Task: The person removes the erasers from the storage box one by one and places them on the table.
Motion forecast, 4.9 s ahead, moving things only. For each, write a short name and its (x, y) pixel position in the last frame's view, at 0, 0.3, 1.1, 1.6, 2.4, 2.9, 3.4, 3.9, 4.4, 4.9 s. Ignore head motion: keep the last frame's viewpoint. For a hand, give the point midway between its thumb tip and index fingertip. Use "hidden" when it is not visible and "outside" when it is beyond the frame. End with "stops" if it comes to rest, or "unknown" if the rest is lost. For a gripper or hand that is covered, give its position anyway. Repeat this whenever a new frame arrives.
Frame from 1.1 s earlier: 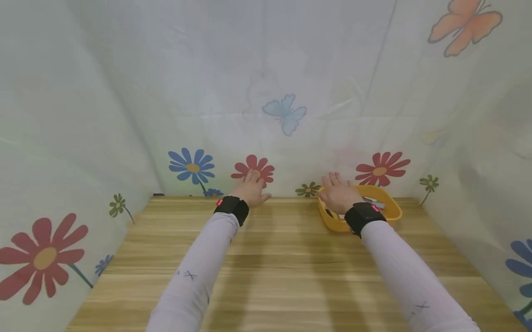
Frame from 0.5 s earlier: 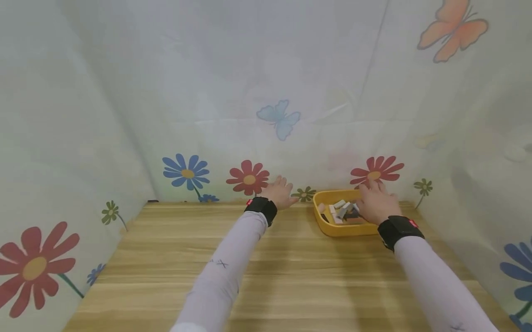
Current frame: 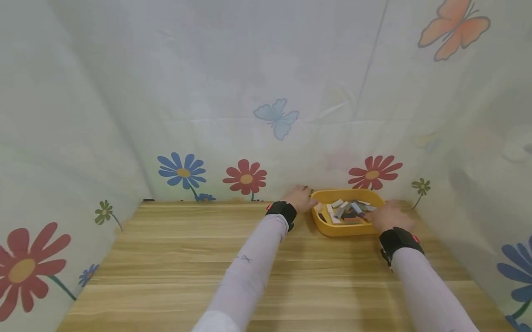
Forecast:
yellow plastic storage box: (350, 212) (351, 211) (342, 212) (314, 220) (275, 238) (270, 240) stops
left hand: (316, 194) (320, 196) (314, 203) (295, 220) (254, 229) (245, 236) stops
right hand: (379, 210) (382, 212) (369, 216) (339, 218) (302, 216) (293, 215) (291, 214) (288, 213) (266, 234) (262, 248)

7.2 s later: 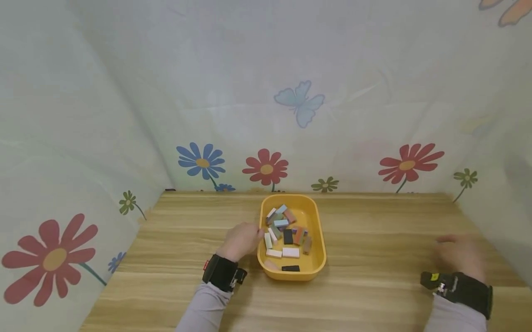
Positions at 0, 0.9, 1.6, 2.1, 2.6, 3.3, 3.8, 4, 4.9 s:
pale pink eraser: (291, 252) (291, 252) (291, 252) (291, 252) (288, 254) (289, 254) (289, 251) (295, 236) (379, 223)
right hand: (436, 238) (406, 220) (316, 215) (292, 245) (289, 251) (289, 254) (291, 250) (298, 238) (377, 222)

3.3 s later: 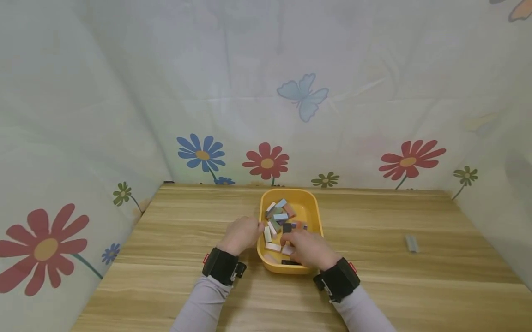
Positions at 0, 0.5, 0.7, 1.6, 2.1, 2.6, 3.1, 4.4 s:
pale pink eraser: (288, 248) (288, 245) (294, 230) (378, 219) (392, 229) (389, 234) (388, 241) (388, 239)
right hand: (288, 247) (290, 244) (297, 232) (376, 218) (392, 228) (390, 228) (387, 226) (286, 251)

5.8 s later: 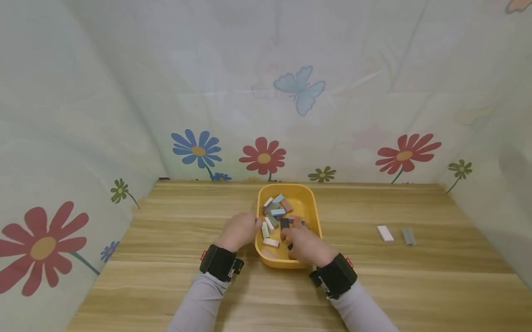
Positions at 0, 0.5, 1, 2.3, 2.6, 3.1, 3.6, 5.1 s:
black eraser: (290, 246) (289, 243) (287, 225) (373, 224) (367, 242) stops
right hand: (290, 245) (291, 249) (293, 245) (371, 230) (364, 236) (361, 236) (347, 207) (301, 230)

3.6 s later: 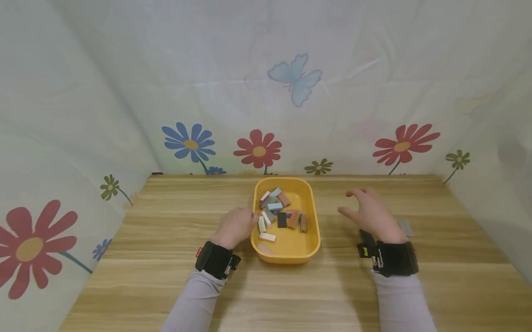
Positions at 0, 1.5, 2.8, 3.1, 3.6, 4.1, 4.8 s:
orange and green eraser: (294, 219) hidden (297, 207) (334, 196) (380, 200) (392, 204) (377, 213)
right hand: (344, 201) (297, 225) (300, 218) (332, 203) (374, 203) (385, 205) (374, 209)

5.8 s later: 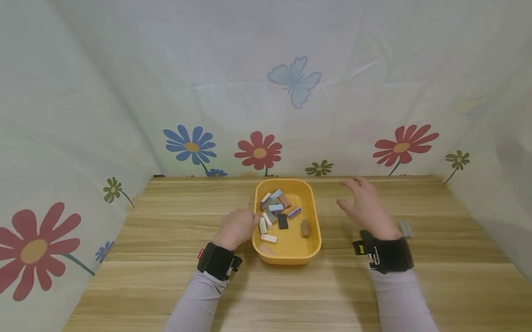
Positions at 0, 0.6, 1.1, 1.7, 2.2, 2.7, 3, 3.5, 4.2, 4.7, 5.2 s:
brown eraser: (305, 228) hidden hidden hidden hidden (298, 229) (298, 229) (301, 220) (366, 201) (414, 212) (432, 229)
right hand: (342, 191) (298, 218) (302, 227) (304, 230) (306, 235) (302, 234) (303, 233) (301, 224) (359, 203) (403, 212) (429, 226)

